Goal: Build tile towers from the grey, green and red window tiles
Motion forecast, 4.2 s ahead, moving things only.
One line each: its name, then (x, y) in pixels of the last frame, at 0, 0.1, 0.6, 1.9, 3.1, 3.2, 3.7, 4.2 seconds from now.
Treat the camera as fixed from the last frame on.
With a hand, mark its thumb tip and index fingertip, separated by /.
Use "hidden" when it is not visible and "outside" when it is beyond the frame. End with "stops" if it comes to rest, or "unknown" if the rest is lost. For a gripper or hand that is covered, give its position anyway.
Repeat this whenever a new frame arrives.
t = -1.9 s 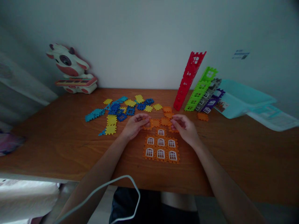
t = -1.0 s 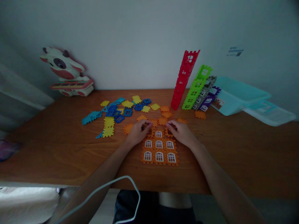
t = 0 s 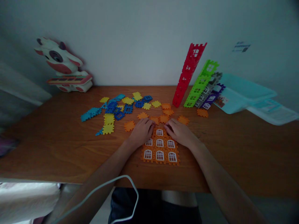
left hand: (153, 125)/(155, 126) (153, 125)/(155, 126) (152, 125)/(154, 124) (156, 138)/(155, 128) (146, 121)/(145, 116) (146, 121)/(146, 117) (151, 127)/(153, 125) (147, 123)/(149, 121)
right hand: (165, 126)/(165, 128) (165, 127)/(165, 128) (166, 126)/(165, 128) (164, 139)/(165, 128) (166, 126)/(164, 122) (166, 126)/(165, 123) (168, 125)/(169, 122) (169, 124)/(168, 118)

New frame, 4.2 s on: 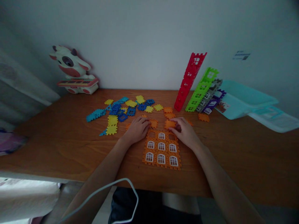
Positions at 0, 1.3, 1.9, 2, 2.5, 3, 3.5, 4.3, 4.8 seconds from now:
orange window tile panel: (162, 152) (166, 144) (160, 135) stops
orange open-frame tile: (152, 135) (152, 132) (152, 122) stops
plain orange tile: (153, 124) (149, 123) (154, 129) (153, 128) (148, 146) stops
plain orange tile: (171, 124) (167, 131) (169, 125) (167, 129) (167, 145) (172, 152) (172, 152) (169, 148) (172, 153)
left hand: (148, 126)/(151, 124) (151, 120)/(148, 117) (159, 132)/(159, 125) (158, 131)/(157, 125) (154, 143)/(155, 141) (153, 143)/(152, 141) (154, 143)/(148, 141) stops
right hand: (170, 127)/(169, 121) (165, 128)/(162, 128) (170, 122)/(168, 121) (168, 126)/(166, 124) (164, 141)/(166, 139) (168, 146)/(175, 146) (169, 145)/(176, 145) (169, 143)/(167, 139) (171, 148)/(177, 146)

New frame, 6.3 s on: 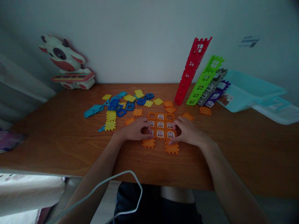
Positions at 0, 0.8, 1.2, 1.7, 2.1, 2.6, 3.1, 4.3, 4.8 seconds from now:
plain orange tile: (188, 117) (188, 117) (188, 117) (188, 117) (188, 117) (188, 117) (188, 117) (159, 141) (159, 142)
left hand: (154, 137)/(149, 134) (155, 138)/(142, 128) (156, 137)/(144, 130) (155, 148)/(153, 136) (153, 149)/(149, 139) (154, 133)/(144, 127) (156, 129)/(149, 130) (156, 125)/(154, 126) (156, 125)/(154, 126)
right hand: (167, 142)/(175, 131) (168, 142)/(175, 131) (167, 142)/(175, 131) (168, 142)/(175, 131) (168, 142)/(176, 131) (168, 142)/(175, 131) (167, 141)/(176, 131) (157, 151)/(157, 138) (160, 151)/(158, 144)

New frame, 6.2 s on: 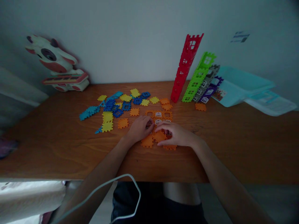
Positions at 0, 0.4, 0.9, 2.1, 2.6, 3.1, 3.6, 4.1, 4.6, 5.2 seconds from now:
plain orange tile: (159, 136) (159, 137) (161, 157) (157, 163) stops
plain orange tile: (122, 123) (122, 123) (122, 123) (122, 123) (122, 123) (122, 123) (122, 123) (122, 123) (131, 127) (154, 112)
plain orange tile: (200, 107) (200, 107) (200, 107) (200, 107) (200, 107) (200, 107) (200, 107) (200, 107) (190, 113) (173, 115)
left hand: (154, 124)/(152, 125) (154, 126)/(152, 128) (144, 154)/(152, 147) (152, 177)/(157, 165) (151, 169)/(158, 162) (148, 167)/(155, 158) (149, 168)/(156, 158) (129, 136)/(126, 126) (132, 130)/(131, 124) (154, 115)/(153, 112)
right hand: (158, 145)/(154, 134) (159, 144)/(156, 133) (164, 164)/(160, 156) (161, 174)/(157, 170) (159, 180)/(156, 165) (154, 176)/(153, 159) (157, 175)/(155, 161) (198, 137)/(199, 130) (188, 118)/(189, 117) (171, 119)/(172, 113)

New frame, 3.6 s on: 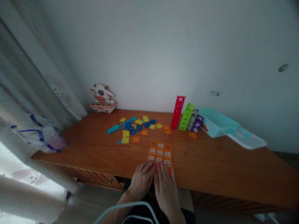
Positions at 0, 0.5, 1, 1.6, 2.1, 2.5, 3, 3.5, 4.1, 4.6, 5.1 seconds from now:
plain orange tile: (136, 139) (136, 139) (142, 142) (158, 133) (155, 133) (155, 134) (155, 136) stops
plain orange tile: (192, 135) (192, 135) (185, 138) (172, 138) (170, 136) (171, 136) (171, 134) (170, 136) (168, 140) (169, 139) (168, 142)
left hand: (152, 171)/(157, 165) (140, 147)/(139, 140) (142, 144)/(142, 140) (158, 136)/(158, 133) (155, 136)/(154, 131) (154, 133)/(153, 132) (154, 134)/(154, 134) (155, 134)/(155, 134) (153, 133)/(155, 133) (156, 136)/(157, 134) (155, 137)/(158, 135)
right hand: (157, 176)/(157, 162) (187, 155)/(188, 150) (182, 141)/(183, 140) (170, 140)/(171, 136) (169, 138)/(170, 132) (169, 137)/(170, 134) (170, 135)/(171, 133) (170, 135)/(170, 134) (168, 137)/(168, 136) (167, 139)/(167, 135) (167, 140)/(165, 138)

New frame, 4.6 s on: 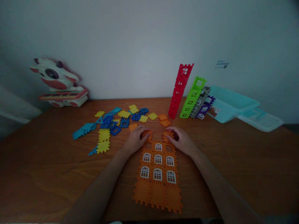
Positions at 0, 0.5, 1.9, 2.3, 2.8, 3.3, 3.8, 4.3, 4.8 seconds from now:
orange open-frame tile: (148, 146) (148, 147) (146, 158) stops
orange open-frame tile: (170, 149) (168, 151) (168, 159) stops
plain orange tile: (147, 135) (148, 136) (145, 142) (145, 147) (146, 144) (145, 148) (143, 146) (142, 144) (143, 143)
plain orange tile: (168, 135) (168, 138) (166, 143) (166, 145) (166, 147) (166, 146) (166, 147) (166, 147) (165, 145)
left hand: (149, 134)/(151, 131) (149, 135)/(152, 132) (149, 142)/(148, 138) (148, 147)/(147, 141) (149, 155)/(151, 154) (145, 157)/(152, 156) (146, 158)/(151, 154) (144, 159)/(151, 153) (144, 156)/(149, 151)
right hand: (167, 136)/(166, 130) (167, 138)/(163, 134) (165, 138)/(162, 138) (165, 148)/(161, 139) (167, 155)/(166, 152) (168, 154)/(166, 157) (172, 160)/(165, 160) (173, 167)/(161, 151) (169, 153)/(165, 147)

